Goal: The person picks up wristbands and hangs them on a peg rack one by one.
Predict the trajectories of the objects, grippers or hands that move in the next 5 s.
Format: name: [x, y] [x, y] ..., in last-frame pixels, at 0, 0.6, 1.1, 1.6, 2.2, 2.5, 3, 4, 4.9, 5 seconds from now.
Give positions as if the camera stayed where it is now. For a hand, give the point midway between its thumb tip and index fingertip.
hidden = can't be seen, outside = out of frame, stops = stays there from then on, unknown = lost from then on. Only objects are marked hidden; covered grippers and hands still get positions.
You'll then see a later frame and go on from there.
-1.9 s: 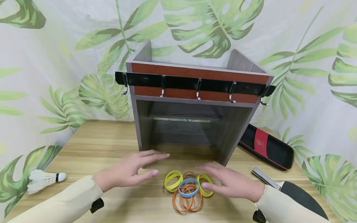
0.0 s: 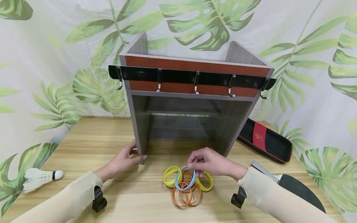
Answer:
blue wristband: [186, 178] [149, 154] [120, 114] [122, 98] [124, 99] stops
yellow wristband: [172, 175] [172, 175] [172, 175] [172, 175] [172, 175] [172, 175] [172, 175] [169, 174] [165, 133] [166, 128]
right hand: [182, 167] [156, 147] [134, 118] [132, 109] [139, 117] [151, 134] [169, 169] [172, 172] [169, 132] [171, 127]

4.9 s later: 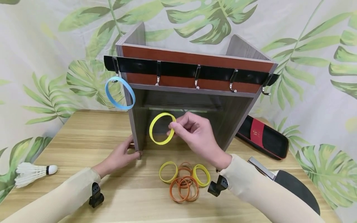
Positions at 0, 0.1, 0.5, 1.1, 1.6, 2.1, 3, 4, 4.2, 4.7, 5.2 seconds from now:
yellow wristband: [163, 129] [164, 124] [164, 106] [158, 97] [156, 99] [156, 96] stops
orange wristband: [180, 190] [180, 190] [180, 190] [180, 190] [180, 190] [180, 190] [179, 190] [178, 185] [177, 170] [184, 124] [199, 95]
right hand: [167, 128] [169, 123] [170, 108] [163, 102] [162, 107] [163, 122] [178, 182] [179, 178] [180, 164] [191, 124] [203, 105]

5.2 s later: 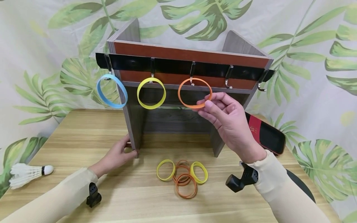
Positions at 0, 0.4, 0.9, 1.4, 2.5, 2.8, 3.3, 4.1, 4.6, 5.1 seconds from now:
yellow wristband: [166, 170] [166, 170] [166, 170] [166, 170] [166, 170] [166, 165] [172, 153] [198, 130] [216, 106] [223, 95]
right hand: [199, 102] [195, 106] [191, 113] [170, 147] [162, 160] [162, 155] [173, 146] [203, 127] [221, 109] [225, 104]

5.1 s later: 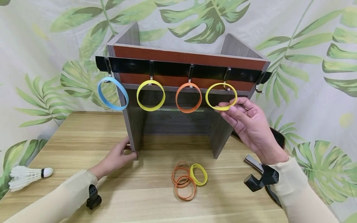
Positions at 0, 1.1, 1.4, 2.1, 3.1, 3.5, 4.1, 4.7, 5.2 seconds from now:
yellow wristband: [199, 174] [199, 174] [199, 174] [199, 173] [207, 158] [222, 138] [254, 100] stops
right hand: [223, 106] [194, 145] [190, 157] [188, 164] [206, 151] [225, 133] [256, 107] [247, 110] [211, 144]

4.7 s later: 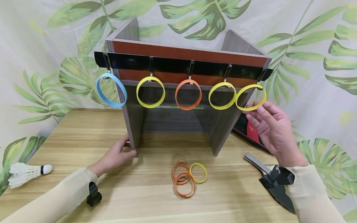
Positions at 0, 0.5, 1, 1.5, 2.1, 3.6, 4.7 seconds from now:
orange wristband: [185, 185] [185, 185] [185, 185] [186, 185] [185, 186] [117, 130] [110, 90]
right hand: [248, 107] [211, 142] [190, 175] [187, 180] [186, 177] [130, 128] [120, 104]

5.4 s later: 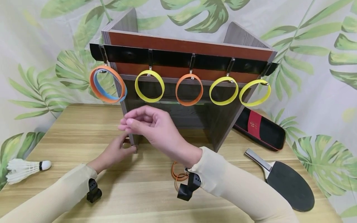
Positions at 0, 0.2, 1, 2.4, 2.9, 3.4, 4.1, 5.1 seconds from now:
orange wristband: [183, 184] [183, 184] [183, 184] [186, 185] [162, 153] [147, 118] [150, 80] [148, 87]
right hand: [120, 120] [132, 135] [176, 169] [181, 174] [167, 147] [159, 117] [160, 92] [154, 102]

